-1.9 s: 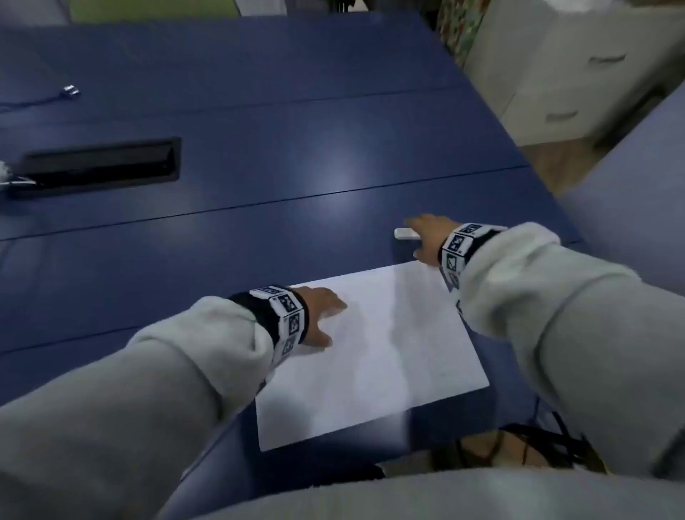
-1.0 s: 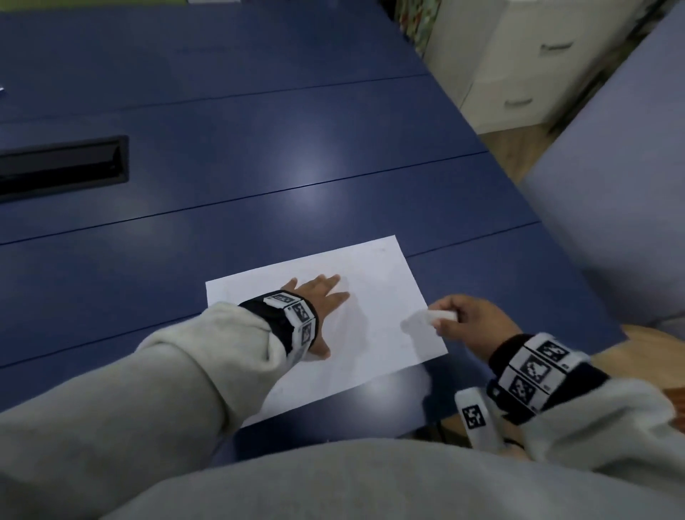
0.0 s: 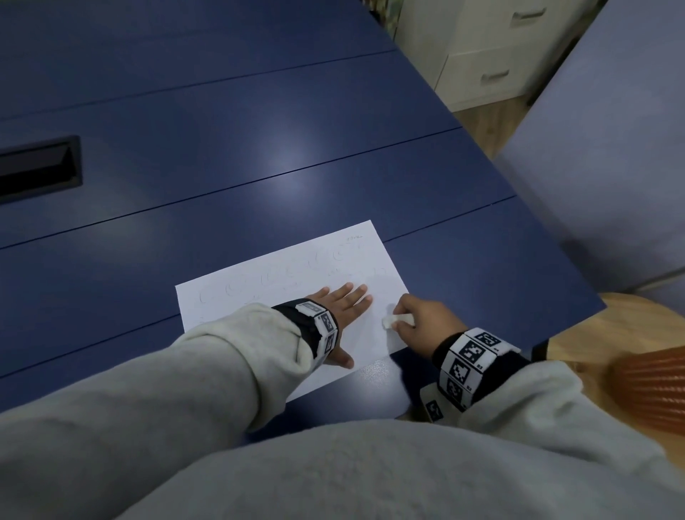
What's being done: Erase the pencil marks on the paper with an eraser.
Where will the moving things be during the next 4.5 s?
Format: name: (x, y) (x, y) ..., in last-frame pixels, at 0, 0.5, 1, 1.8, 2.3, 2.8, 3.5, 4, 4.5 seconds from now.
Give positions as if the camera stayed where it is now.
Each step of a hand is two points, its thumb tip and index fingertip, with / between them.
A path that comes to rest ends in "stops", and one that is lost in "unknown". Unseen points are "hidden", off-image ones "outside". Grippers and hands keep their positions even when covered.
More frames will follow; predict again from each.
small white eraser: (399, 321) (394, 333) (391, 337) (408, 319) (399, 333) (401, 331) (405, 331) (408, 332) (411, 319)
right hand: (396, 319)/(395, 317) (385, 330)/(391, 331) (382, 335)/(389, 335) (399, 317)/(404, 317) (393, 330)/(394, 329) (392, 329)/(402, 331) (398, 330)/(405, 329) (402, 331)/(409, 329) (400, 317)/(410, 318)

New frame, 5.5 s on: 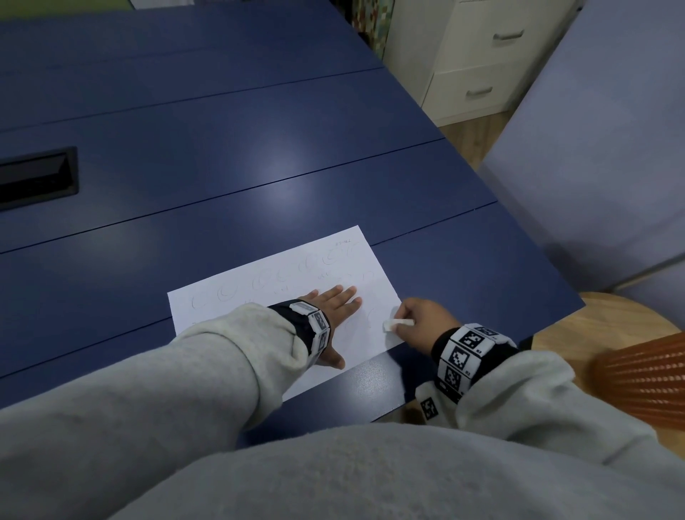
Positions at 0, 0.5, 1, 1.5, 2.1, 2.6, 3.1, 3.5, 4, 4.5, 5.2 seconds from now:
small white eraser: (398, 324) (399, 323) (393, 322) (385, 326) (378, 329) (385, 325) (392, 330) (401, 324) (399, 334) (391, 326) (386, 328)
left hand: (342, 362)/(359, 295) (343, 362)/(359, 295) (343, 375)/(365, 308) stops
right hand: (387, 325)/(398, 325) (391, 325)/(399, 324) (387, 323)/(394, 322) (377, 323)/(379, 323) (374, 327)/(374, 325) (377, 325)/(382, 326) (385, 330)/(389, 330) (393, 324)/(400, 327) (389, 335)/(396, 336) (383, 329)/(389, 331) (373, 329)/(382, 331)

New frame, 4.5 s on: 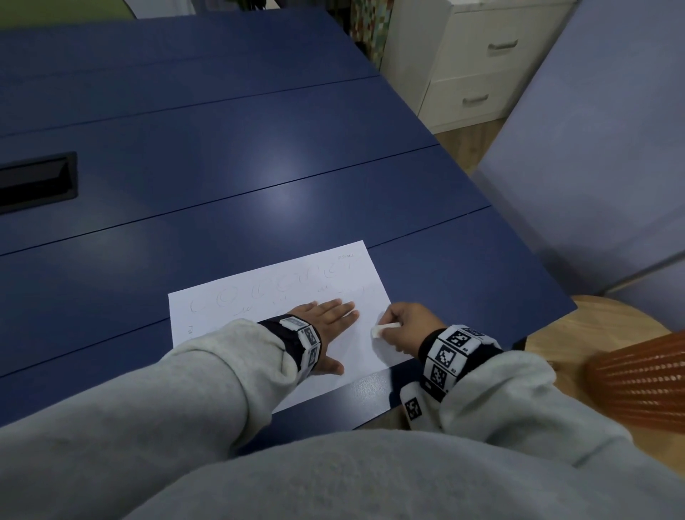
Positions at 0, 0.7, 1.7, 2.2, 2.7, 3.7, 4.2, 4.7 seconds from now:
small white eraser: (385, 328) (380, 330) (399, 323) (390, 334) (384, 330) (392, 331) (386, 321) (375, 336)
right hand: (377, 331)/(383, 332) (367, 331)/(376, 332) (387, 324)/(395, 324) (383, 337)/(387, 337) (380, 331)/(383, 331) (382, 337)/(388, 335) (378, 322)/(385, 324) (366, 336)/(371, 338)

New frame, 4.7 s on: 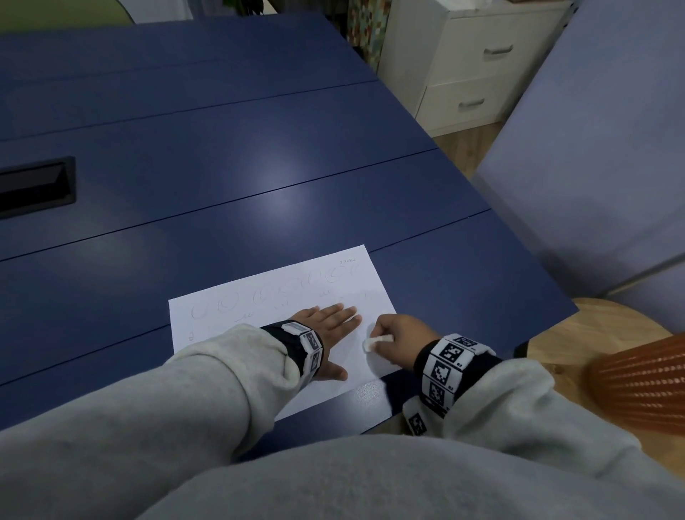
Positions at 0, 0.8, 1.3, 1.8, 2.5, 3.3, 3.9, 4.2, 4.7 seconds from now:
small white eraser: (378, 341) (383, 320) (388, 315) (382, 312) (372, 311) (374, 330) (389, 313) (390, 313) (376, 322)
left hand: (348, 370)/(361, 310) (349, 370)/(360, 312) (320, 366)/(340, 296) (318, 374)/(336, 299) stops
right hand: (369, 341)/(375, 343) (374, 319)/(381, 320) (387, 313)/(388, 314) (380, 313)/(381, 311) (368, 311)/(371, 311) (369, 330)/(372, 330) (384, 314)/(387, 314) (387, 314)/(390, 315) (370, 322)/(377, 321)

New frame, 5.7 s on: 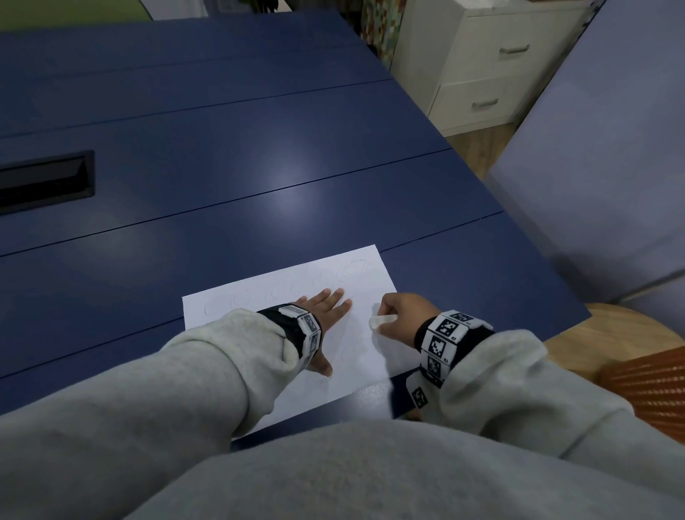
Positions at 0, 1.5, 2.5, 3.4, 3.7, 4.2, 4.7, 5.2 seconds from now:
small white eraser: (383, 321) (380, 335) (382, 339) (385, 359) (390, 363) (396, 354) (384, 333) (371, 343)
right hand: (378, 320)/(384, 319) (374, 337)/(378, 335) (379, 342)/(382, 338) (382, 365)/(385, 360) (385, 373)/(390, 365) (391, 365)/(395, 356) (377, 337)/(382, 332) (367, 347)/(368, 343)

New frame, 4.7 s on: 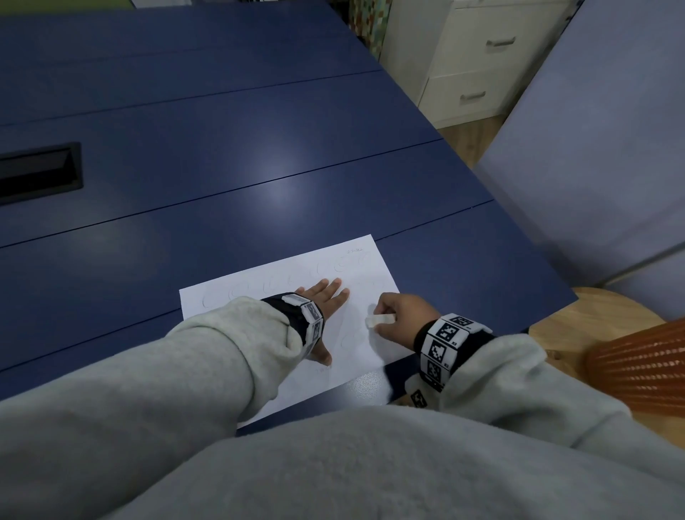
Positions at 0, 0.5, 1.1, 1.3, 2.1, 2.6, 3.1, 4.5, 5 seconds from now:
small white eraser: (381, 319) (368, 329) (365, 327) (361, 342) (357, 344) (358, 334) (361, 317) (367, 342) (382, 323)
right hand: (375, 324)/(379, 318) (365, 333)/(366, 329) (358, 330)/(362, 326) (357, 346)/(358, 342) (351, 349)/(355, 344) (351, 338)/(356, 334) (350, 316)/(362, 316) (365, 347)/(366, 340) (374, 327)/(381, 322)

